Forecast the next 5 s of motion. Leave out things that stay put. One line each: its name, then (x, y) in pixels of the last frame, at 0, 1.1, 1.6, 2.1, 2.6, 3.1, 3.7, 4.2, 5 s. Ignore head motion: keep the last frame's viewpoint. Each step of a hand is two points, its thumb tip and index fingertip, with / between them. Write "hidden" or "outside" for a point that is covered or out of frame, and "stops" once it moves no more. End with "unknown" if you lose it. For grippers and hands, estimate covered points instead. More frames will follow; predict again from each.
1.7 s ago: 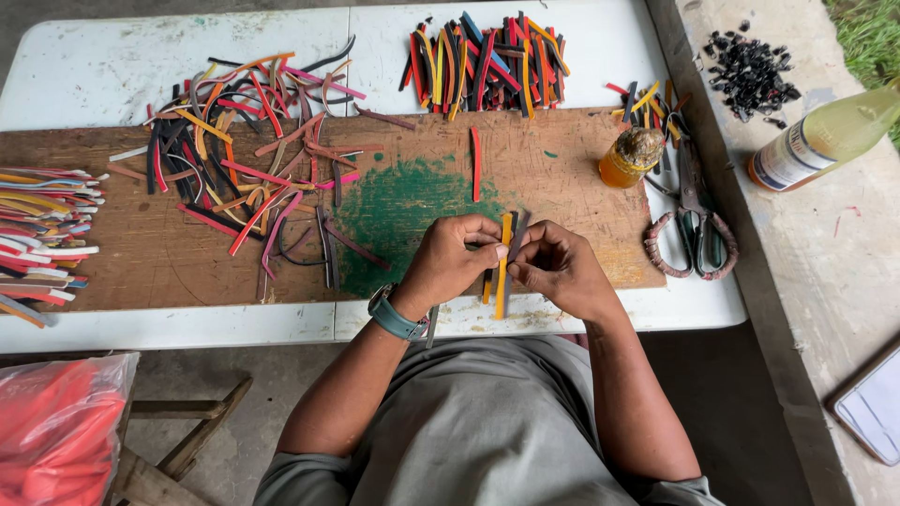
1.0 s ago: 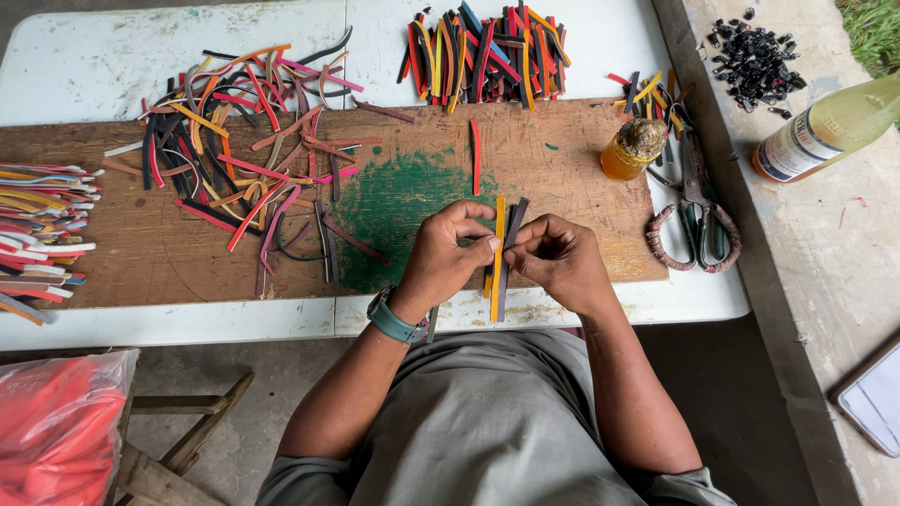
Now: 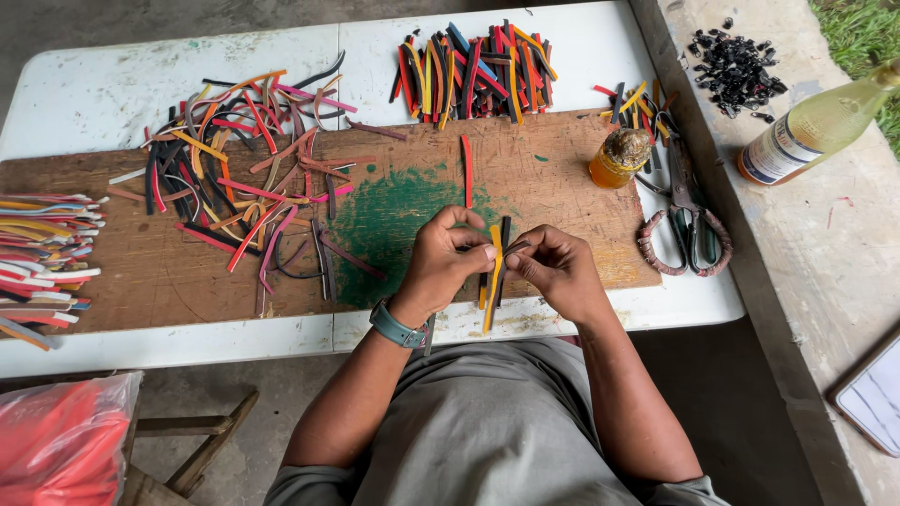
yellow strip: (494, 275) (490, 283) (491, 284) (493, 295) (488, 288) (489, 279) (493, 281) (490, 214) hidden
dark grey-brown strip: (501, 275) (499, 284) (498, 284) (500, 294) (495, 287) (496, 279) (500, 280) (496, 214) hidden
left hand: (494, 247)/(485, 222) (498, 245)/(493, 217) (497, 245)/(495, 245) (495, 244)/(494, 246) (495, 245)/(494, 246) (489, 247)/(492, 226) (485, 240)/(471, 233) (491, 196)/(484, 187) (426, 160)/(419, 150)
right hand: (513, 258)/(514, 250) (512, 253)/(516, 253) (514, 254)/(514, 248) (514, 252)/(512, 248) (510, 249)/(507, 247) (505, 247)/(508, 237) (502, 242)/(504, 228) (509, 232)/(522, 191) (571, 233)/(557, 216)

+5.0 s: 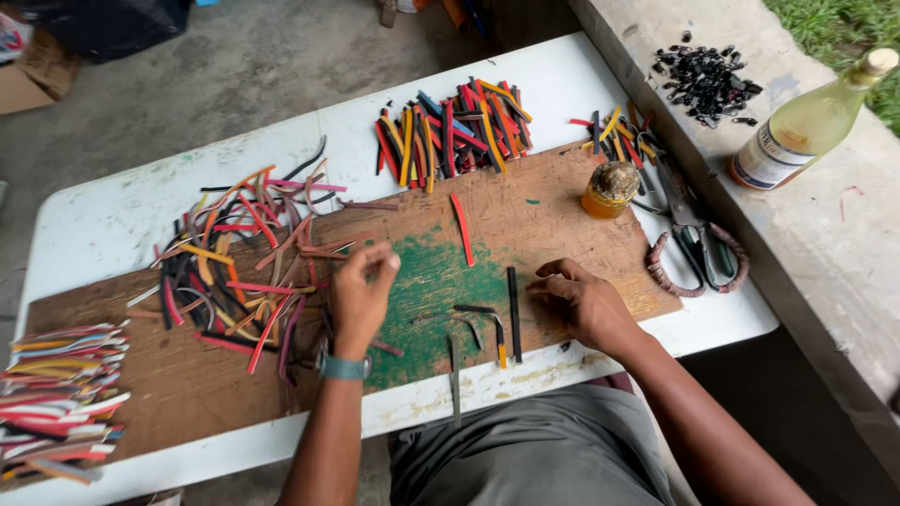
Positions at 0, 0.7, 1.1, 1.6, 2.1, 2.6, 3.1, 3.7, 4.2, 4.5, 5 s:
red strip: (463, 229) (463, 229) (463, 229) (480, 229) (476, 311) (478, 311) (473, 305) (473, 303) (472, 302) (470, 302) (480, 313)
black strip: (513, 313) (513, 333) (590, 266) (535, 263) (496, 289) (495, 298) (496, 291) (489, 291) (486, 291) (486, 293) (496, 302)
left hand: (394, 259)/(387, 248) (375, 336)/(368, 322) (418, 288)/(412, 275) (479, 236)/(470, 228) (469, 347)/(472, 299) (471, 351)/(469, 294) (477, 357)/(457, 285) (474, 355)/(457, 287) (475, 355)/(458, 286) (475, 353)/(453, 286) (478, 367)/(473, 304)
right hand: (554, 308)/(537, 292) (523, 315)/(507, 308) (585, 289)/(580, 275) (544, 293)/(539, 283) (505, 341)/(497, 309) (501, 356)/(493, 316) (502, 361)/(494, 315) (501, 362)/(491, 316) (499, 363)/(490, 314) (498, 364)/(490, 314) (497, 356)/(489, 321)

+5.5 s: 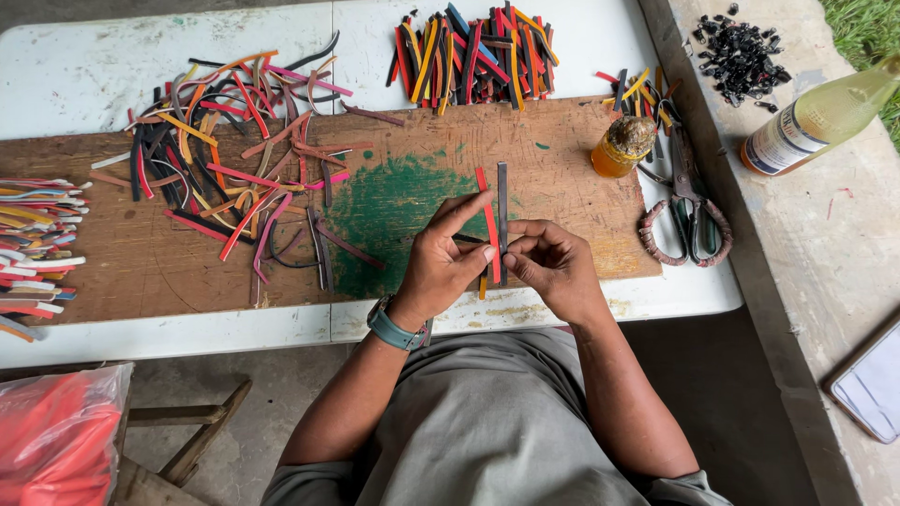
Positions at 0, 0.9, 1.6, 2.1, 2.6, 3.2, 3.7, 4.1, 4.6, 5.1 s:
red strip: (489, 225) (494, 237) (491, 239) (496, 257) (500, 263) (499, 276) (496, 279) (497, 283) (501, 280) (531, 268)
black strip: (502, 224) (503, 239) (501, 240) (505, 259) (507, 265) (506, 277) (503, 281) (504, 284) (508, 281) (540, 269)
left hand: (492, 248)/(492, 191) (486, 256)/(502, 206) (491, 246)/(497, 205) (498, 249)/(509, 224) (496, 252)/(505, 230) (500, 255)/(491, 227) (497, 244)/(488, 212) (498, 243)/(490, 216) (504, 238)/(504, 210) (528, 225)/(512, 189)
right hand: (509, 260)/(507, 230) (509, 255)/(508, 231) (508, 258)/(507, 238) (513, 256)/(514, 227) (512, 255)/(513, 224) (515, 250)/(516, 224) (515, 247)/(517, 240) (515, 245)/(516, 242) (519, 241)/(518, 240) (540, 246)/(539, 222)

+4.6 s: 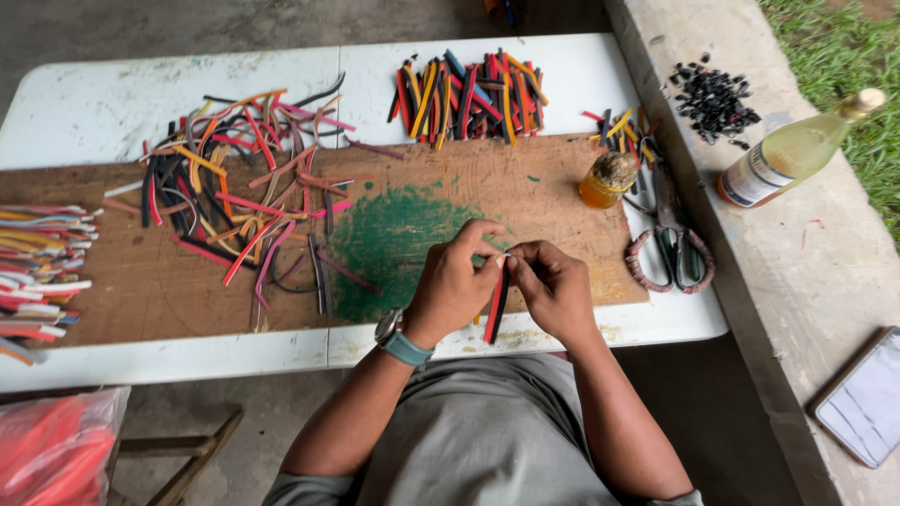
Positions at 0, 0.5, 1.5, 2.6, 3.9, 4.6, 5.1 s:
red strip: (495, 298) (524, 286) (515, 293) (521, 264) (520, 240) (511, 209) (509, 203)
black strip: (502, 299) (533, 287) (524, 293) (528, 263) (526, 237) (516, 206) (515, 207)
left hand: (497, 257)/(497, 230) (520, 244)/(504, 210) (507, 267)/(489, 236) (512, 258)/(507, 229) (494, 231)/(492, 223) (497, 195)/(510, 196) (501, 194)/(509, 194)
right hand: (512, 260)/(511, 260) (532, 265)/(531, 242) (527, 264)/(533, 244) (533, 267)/(539, 248) (548, 253)/(550, 238) (522, 238)/(515, 208) (511, 225)/(507, 193)

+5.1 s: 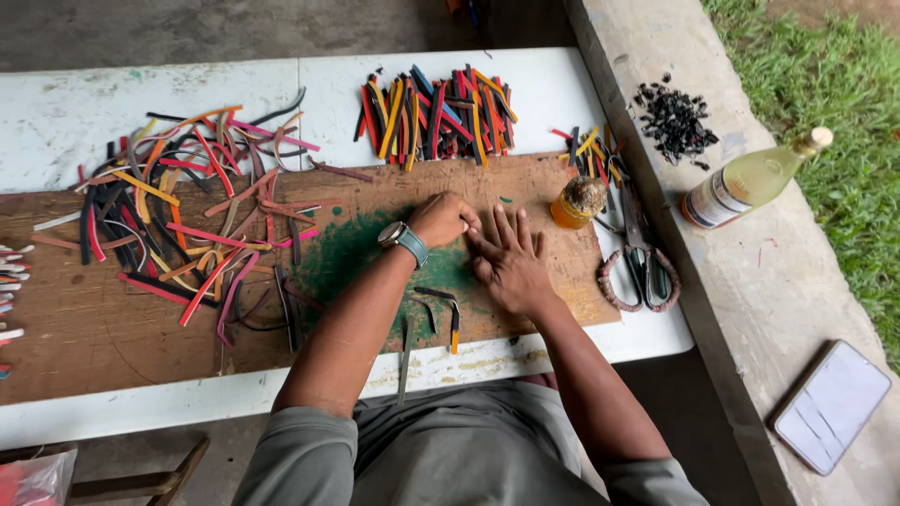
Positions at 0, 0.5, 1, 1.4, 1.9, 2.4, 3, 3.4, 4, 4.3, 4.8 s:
red strip: (472, 239) (472, 248) (484, 260) (484, 259) (486, 267) (483, 258) (405, 111) hidden hidden hidden hidden
black strip: (479, 244) (478, 245) (490, 257) (489, 257) (492, 264) (488, 255) (411, 111) hidden hidden hidden hidden
bent black and yellow strip: (454, 309) (454, 309) (454, 309) (454, 309) (454, 309) (454, 309) (454, 309) (454, 309) (454, 309) (441, 307) (476, 300)
dark grey-green strip: (405, 358) (405, 358) (405, 358) (405, 358) (405, 358) (405, 358) (405, 358) (405, 358) (405, 358) (391, 351) (395, 341)
left hand: (464, 228)/(472, 228) (463, 228)/(468, 224) (468, 227)/(465, 226) (476, 245)/(470, 222) (474, 245)/(465, 225) (476, 242)/(468, 224) (401, 63)/(399, 40) (349, 233)/(344, 219) (374, 368)/(367, 354) (391, 370)/(381, 360) (394, 346)/(396, 335)
right hand: (476, 264)/(471, 231) (486, 279)/(479, 243) (509, 327)/(508, 283) (504, 322)/(502, 279) (527, 329)/(528, 292) (508, 318)/(514, 289) (509, 312)/(517, 286) (517, 306)/(517, 300) (448, 324)/(455, 311) (442, 322)/(433, 312) (473, 314)/(471, 286)

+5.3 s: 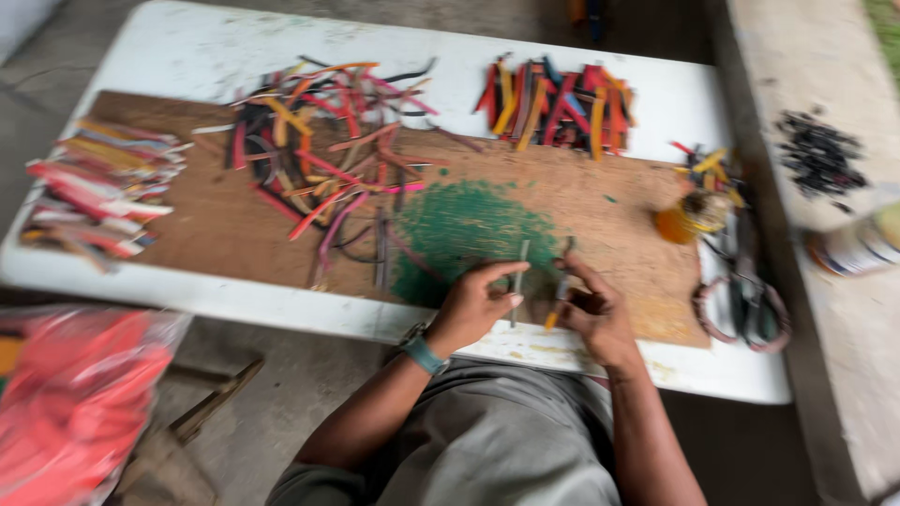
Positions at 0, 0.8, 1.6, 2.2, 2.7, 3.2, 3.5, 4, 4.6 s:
bent black and yellow strip: (561, 285) (561, 287) (558, 290) (558, 290) (561, 287) (560, 286) (561, 286) (560, 287) (559, 266)
maroon strip: (416, 257) (419, 260) (442, 233) (440, 262) (421, 215) stops
dark brown strip: (383, 256) (383, 256) (383, 256) (383, 256) (383, 256) (384, 238) (391, 235) (361, 194) (390, 232)
left hand: (517, 300)/(523, 269) (407, 269)/(417, 255) (446, 235)/(441, 226) (439, 236)/(438, 220) (383, 218)/(365, 223) (382, 266)/(371, 262) (390, 265)/(380, 254) (356, 225)/(350, 220) (378, 268)/(366, 245)
right hand: (560, 313)/(562, 258) (554, 308)/(562, 260) (554, 309)/(562, 262) (555, 306)/(563, 261) (556, 305)/(562, 261) (556, 305)/(562, 261) (555, 305)/(562, 261) (556, 304)/(563, 254) (557, 293)/(569, 257)

